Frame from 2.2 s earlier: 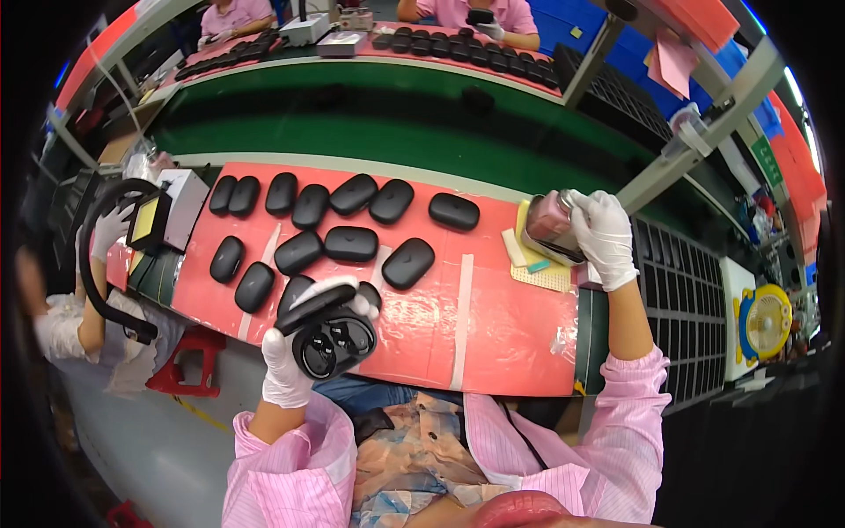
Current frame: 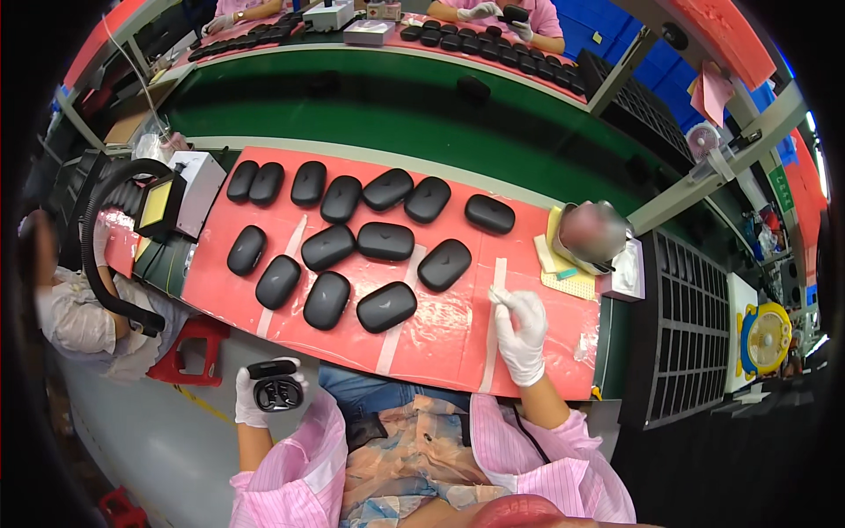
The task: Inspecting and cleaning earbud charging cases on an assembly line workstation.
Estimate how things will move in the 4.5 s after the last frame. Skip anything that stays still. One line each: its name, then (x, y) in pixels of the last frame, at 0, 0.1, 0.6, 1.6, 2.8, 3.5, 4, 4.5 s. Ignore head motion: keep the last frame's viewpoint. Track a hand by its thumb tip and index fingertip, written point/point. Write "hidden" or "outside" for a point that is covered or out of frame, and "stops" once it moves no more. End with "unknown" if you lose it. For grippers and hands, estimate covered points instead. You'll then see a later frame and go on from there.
black earbud charging case: (276, 388) (238, 355) (182, 336) (408, 335) (185, 332) (378, 329) (418, 335) (417, 334)
small white cleaning wipe: (498, 294) (499, 299) (514, 289) (523, 297) (536, 292) (511, 295) (441, 340) (439, 338)
left hand: (238, 374)/(293, 362) (203, 345)/(230, 339) (161, 339)/(175, 329) (342, 318)/(421, 289) (163, 340)/(178, 321) (298, 325)/(382, 265) (379, 317)/(437, 271) (390, 319)/(438, 271)
right hand: (510, 304)/(504, 290) (502, 309)/(496, 295) (527, 297)/(522, 283) (527, 308)/(524, 294) (536, 303)/(531, 289) (517, 308)/(509, 297) (470, 345)/(449, 341) (479, 330)/(454, 327)

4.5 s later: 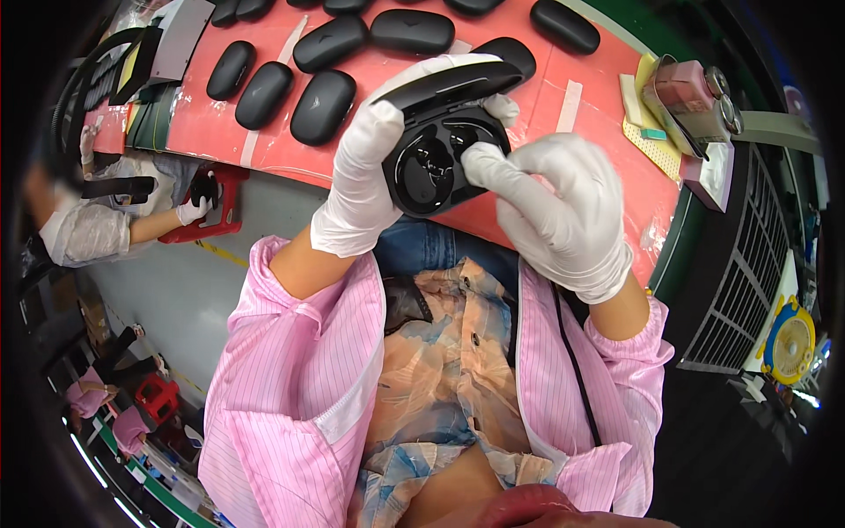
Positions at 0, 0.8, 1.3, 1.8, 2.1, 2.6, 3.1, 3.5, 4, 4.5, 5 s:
black earbud charging case: (444, 143) (442, 144) (464, 166) (449, 166) (446, 149) (451, 155) (463, 149) (472, 164) (481, 160) (482, 167) (465, 162)
small white cleaning wipe: (481, 162) (496, 186) (525, 145) (478, 155) (478, 186) (469, 148) (455, 191) (507, 143) (459, 206) (526, 150) (534, 153)
left hand: (387, 99)/(493, 58) (326, 66)/(473, 66) (397, 115)/(497, 93) (394, 126)/(499, 88) (383, 77)/(502, 82) (422, 80)/(503, 87) (432, 76)/(506, 85) (457, 90)/(507, 105) (472, 98)/(507, 112) (474, 92)/(518, 114) (438, 104)/(526, 93)
right hand: (544, 166)/(508, 148) (529, 187)/(506, 168) (555, 175)/(544, 154) (537, 172)/(504, 150) (526, 183)/(497, 172) (512, 162)/(482, 132) (484, 214)/(450, 193) (522, 181)/(494, 157) (497, 234)/(456, 208) (540, 190)/(516, 156) (537, 191)/(529, 155)

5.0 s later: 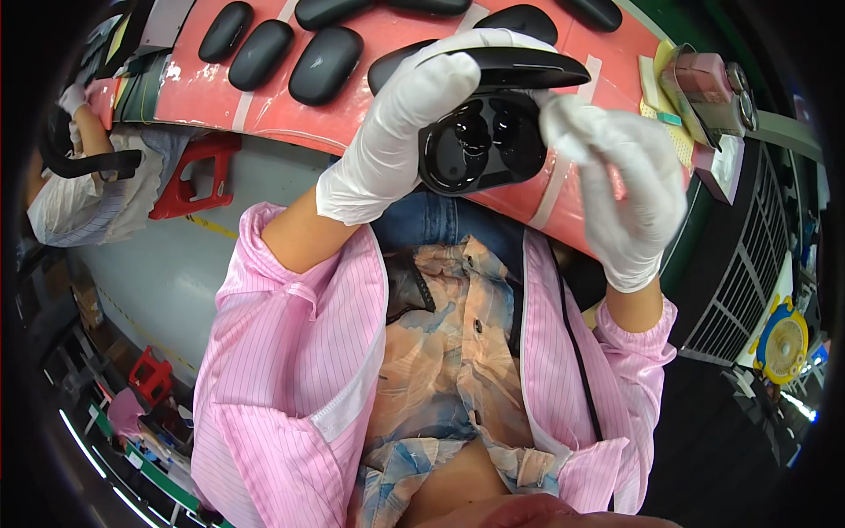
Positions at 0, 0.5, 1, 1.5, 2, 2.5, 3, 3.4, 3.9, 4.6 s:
black earbud charging case: (488, 124) (488, 122) (508, 140) (506, 137) (503, 134) (511, 127) (528, 144) (544, 129) (569, 146) (533, 149)
small white cleaning wipe: (557, 121) (584, 147) (625, 87) (621, 83) (604, 138) (606, 129) (594, 121) (597, 120) (602, 105) (609, 83)
left hand: (467, 55)/(553, 57) (447, 35)/(532, 45) (466, 36)/(546, 81) (456, 42)/(539, 89) (455, 40)/(536, 94) (491, 89)/(516, 103) (518, 110)/(548, 113) (525, 146)/(552, 68) (558, 164)/(586, 68) (526, 109)/(556, 103)
right hand: (556, 163)/(555, 123) (591, 163)/(586, 142) (615, 106)/(618, 77) (626, 115)/(617, 87) (610, 164)/(604, 141) (597, 153)/(601, 137) (588, 141)/(590, 111) (567, 152)/(576, 114) (574, 164)/(558, 141) (600, 121)/(602, 84)

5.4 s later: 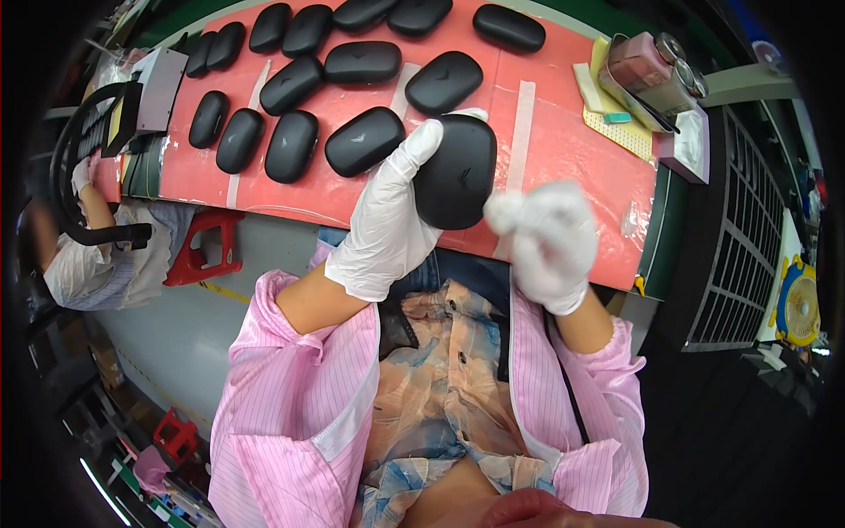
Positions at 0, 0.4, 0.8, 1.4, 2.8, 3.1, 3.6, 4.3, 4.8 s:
black earbud charging case: (456, 172) (450, 166) (445, 152) (428, 165) (451, 192) (448, 184) (460, 188) (453, 169) (445, 178)
small white cleaning wipe: (502, 211) (451, 236) (437, 222) (426, 228) (457, 218) (467, 250) (477, 187) (505, 221) (504, 139)
left hand: (423, 120)/(470, 119) (405, 115)/(458, 109) (390, 116)/(444, 112) (387, 99)/(452, 123) (444, 123)/(475, 165) (443, 109)/(479, 157) (451, 103)/(494, 155) (419, 88)/(510, 127) (455, 161)/(516, 113)
right hand: (520, 214)/(493, 192) (482, 249)/(448, 238) (449, 231)/(430, 226) (467, 220)/(423, 212) (487, 223)/(452, 213) (494, 255)/(464, 249) (508, 214)/(474, 200) (529, 225)/(500, 207) (514, 188)/(484, 160)

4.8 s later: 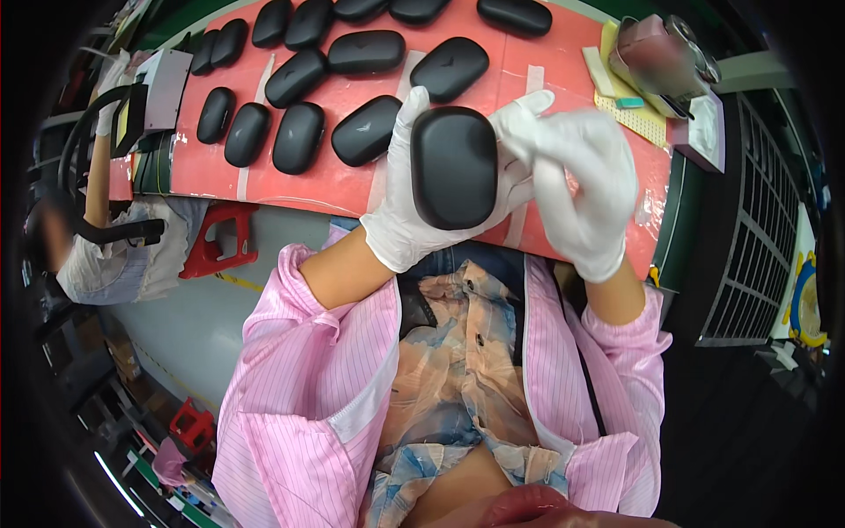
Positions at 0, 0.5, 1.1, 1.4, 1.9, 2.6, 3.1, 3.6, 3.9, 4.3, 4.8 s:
black earbud charging case: (454, 168) (441, 160) (479, 154) (652, 171) (644, 177) (661, 172) stops
black earbud charging case: hidden hidden hidden outside outside (552, 140) (563, 192) (556, 231) (402, 266) (239, 237) (190, 210)
small white cleaning wipe: (512, 128) (473, 153) (569, 129) (569, 129) (569, 129) (569, 129) (569, 129) (569, 129) (549, 123) (565, 131) (564, 140)
left hand: (465, 149)/(524, 101) (452, 119)/(526, 77) (432, 89)/(514, 88) (531, 88)/(533, 30) outside (512, 179)/(505, 100) (516, 225)/(514, 152) (465, 158)/(547, 183) (300, 216)/(497, 192) (217, 233)/(253, 209) (177, 223)/(184, 204)
right hand: (523, 178)/(491, 149) (514, 189)/(477, 167) (526, 205)/(558, 149) (650, 187)/(679, 158) (640, 185)/(672, 165) (567, 161)/(555, 100) (535, 226)/(548, 210) (642, 240)/(650, 222) (569, 138)/(577, 119) (576, 142)/(572, 125) (581, 152)/(575, 136)

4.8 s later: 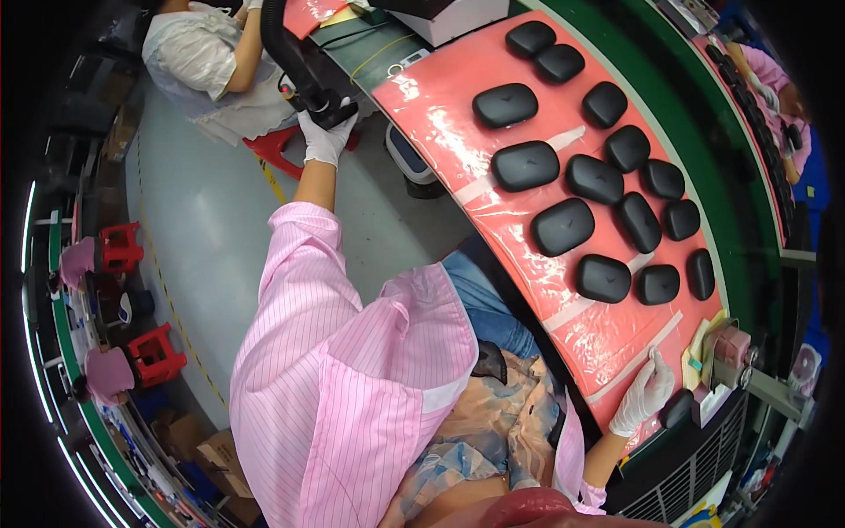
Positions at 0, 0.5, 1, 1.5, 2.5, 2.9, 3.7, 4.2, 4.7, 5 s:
black earbud charging case: (331, 111) (348, 172) (681, 360) (682, 376) (683, 385) (672, 382) (679, 386) (671, 370) stops
small white cleaning wipe: (655, 354) (756, 349) (720, 347) (665, 367) (659, 376) (657, 364) (669, 373) (714, 349) (711, 355) (692, 361)
left hand: (303, 105)/(324, 96) (295, 162)/(337, 141) (662, 307)/(677, 273) (679, 333)/(682, 308) (674, 329)/(683, 324) (683, 331)/(685, 335) (678, 349)/(689, 347) (683, 292)/(679, 328) (671, 291)/(670, 335) (670, 294)/(669, 326)
right hand: (652, 362)/(657, 351) (756, 356)/(760, 347) (710, 354)/(718, 339) (655, 364)/(657, 353) (655, 380)/(655, 371) (643, 372)/(646, 362) (645, 382)/(650, 373) (697, 348)/(707, 339) (697, 358)/(702, 347) (677, 365)/(685, 353)

